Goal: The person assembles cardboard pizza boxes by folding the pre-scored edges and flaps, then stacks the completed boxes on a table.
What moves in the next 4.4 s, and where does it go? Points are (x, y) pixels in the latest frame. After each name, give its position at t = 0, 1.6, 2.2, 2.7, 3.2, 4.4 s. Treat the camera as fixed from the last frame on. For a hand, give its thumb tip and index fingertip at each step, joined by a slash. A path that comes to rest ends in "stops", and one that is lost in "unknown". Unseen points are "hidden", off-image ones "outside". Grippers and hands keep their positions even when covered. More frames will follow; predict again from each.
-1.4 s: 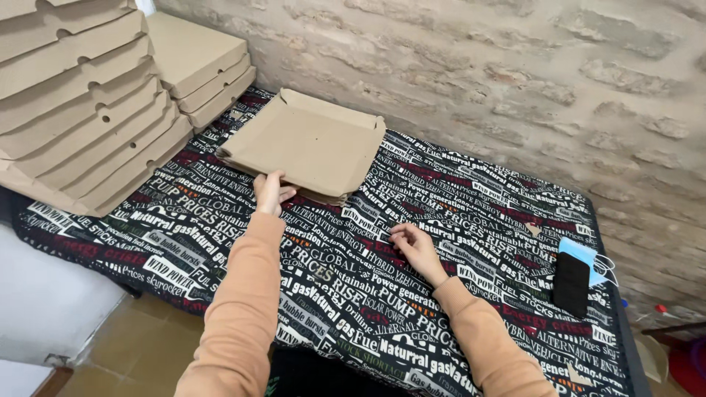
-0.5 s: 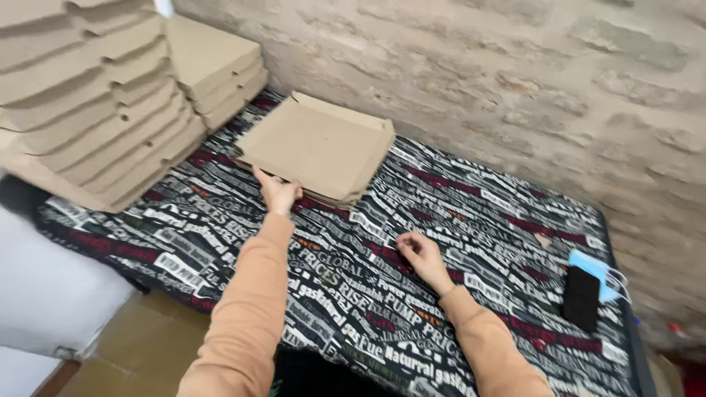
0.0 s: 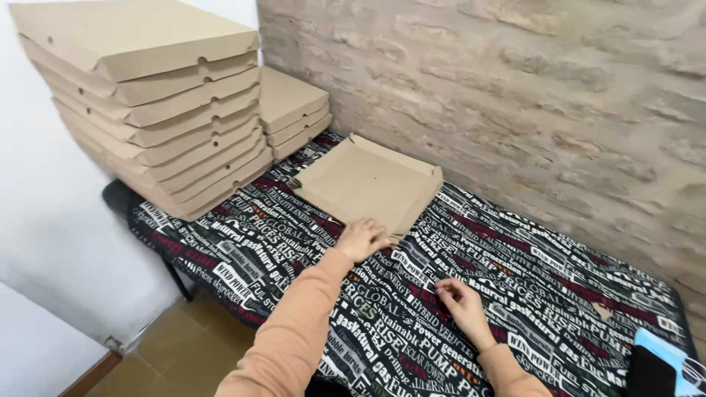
short stack of three pizza boxes: (289, 105) (289, 105) (279, 95) (317, 103) (372, 115) (625, 258)
left hand: (391, 236)/(383, 225) (261, 143)/(261, 164) (272, 140)/(261, 158) (311, 152)/(295, 161) (351, 176)/(339, 175) (531, 283)/(515, 263)

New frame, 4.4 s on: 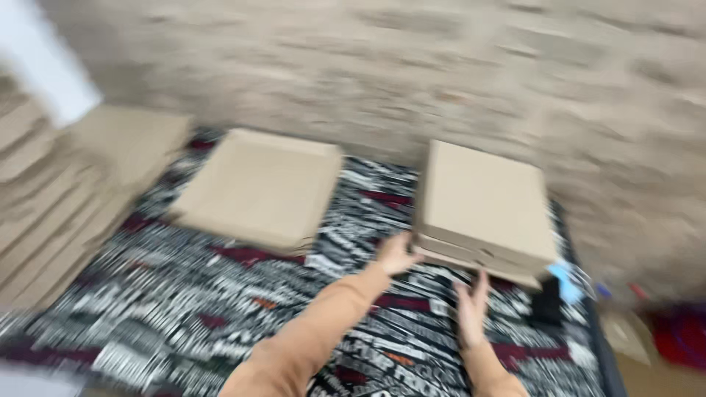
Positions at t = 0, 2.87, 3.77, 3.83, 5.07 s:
short stack of three pizza boxes: (483, 210) (457, 270) stops
cardboard pizza box lid: (132, 143) (44, 155) (436, 175) (443, 184) (478, 182)
cardboard pizza box bottom tray: hidden hidden (436, 245) (441, 243) (473, 220)
left hand: (420, 249)/(403, 232) (78, 181)/(78, 197) (387, 209)/(383, 209) (395, 213)/(385, 211) (405, 182)/(428, 171)

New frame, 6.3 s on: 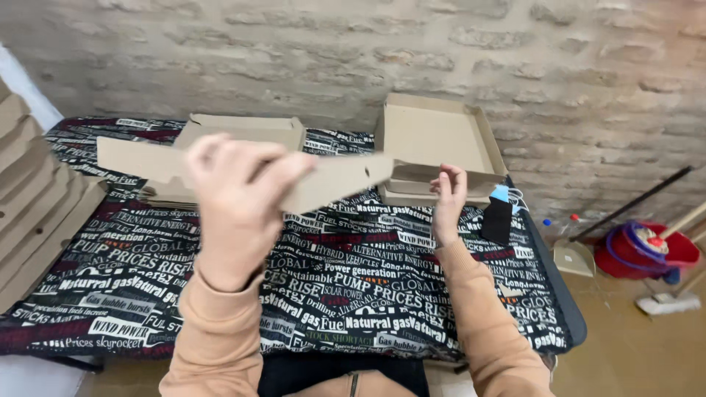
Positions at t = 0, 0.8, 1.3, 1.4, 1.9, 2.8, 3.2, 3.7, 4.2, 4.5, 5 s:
cardboard pizza box lid: (248, 174) (272, 190) (301, 169) (299, 179) (286, 178) (288, 192) (290, 184) (290, 187) (272, 179) (293, 187) (249, 205)
left hand: (284, 160)/(304, 158) (329, 179)/(349, 165) (59, 231)/outside outside (19, 270)/outside (324, 186)/(319, 144) (359, 170)/(361, 161) (364, 174)/(362, 168) (278, 155)/(309, 127) (191, 139)/(122, 93) (339, 175)/(350, 165)
right hand: (439, 176)/(440, 168) (358, 194)/(364, 169) (376, 166)/(381, 151) (376, 165)/(382, 150) (366, 162)/(372, 148) (373, 169)/(378, 157) (381, 172)/(380, 157) (374, 168)/(376, 166) (378, 194)/(365, 168) (413, 174)/(396, 156) (355, 191)/(354, 155)

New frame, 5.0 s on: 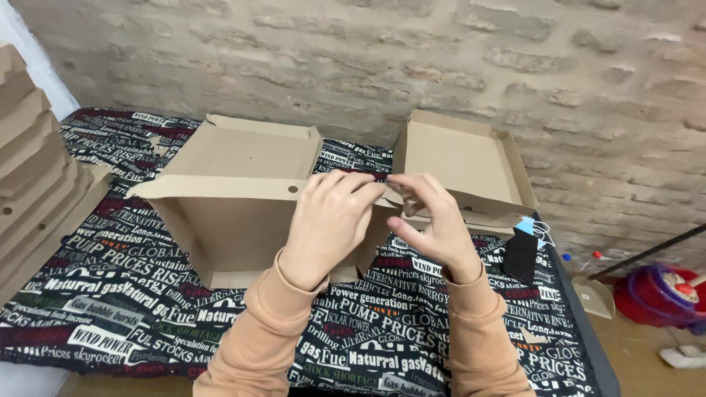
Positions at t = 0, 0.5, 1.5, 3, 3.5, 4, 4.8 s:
cardboard pizza box lid: (270, 226) (280, 220) (282, 224) (315, 191) (294, 209) (297, 208) (285, 208)
left hand: (369, 201)/(382, 191) (372, 205)/(378, 196) (362, 182)/(380, 178) (233, 139)/(206, 109) (348, 187)/(371, 169) (396, 193)/(395, 181) (384, 172)/(391, 150)
right hand: (383, 219)/(386, 180) (394, 199)/(396, 197) (426, 190)/(419, 189) (439, 187)/(429, 167) (400, 193)/(406, 180) (416, 178)/(416, 175) (381, 228)/(378, 208)

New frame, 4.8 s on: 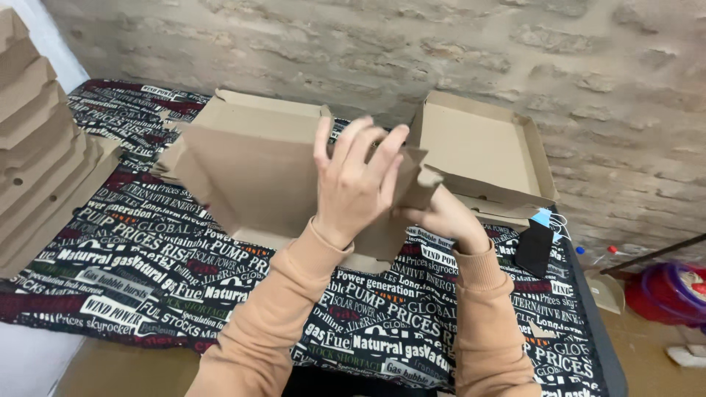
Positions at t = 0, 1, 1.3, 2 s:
cardboard pizza box lid: (296, 193) (387, 111) (259, 117) (256, 143)
left hand: (401, 159)/(409, 136) (310, 165)/(305, 157) (250, 164)/(229, 158) (252, 179)/(253, 184)
right hand: (393, 217)/(391, 195) (433, 150)/(442, 152) (368, 182)/(362, 175) (340, 231)/(336, 230)

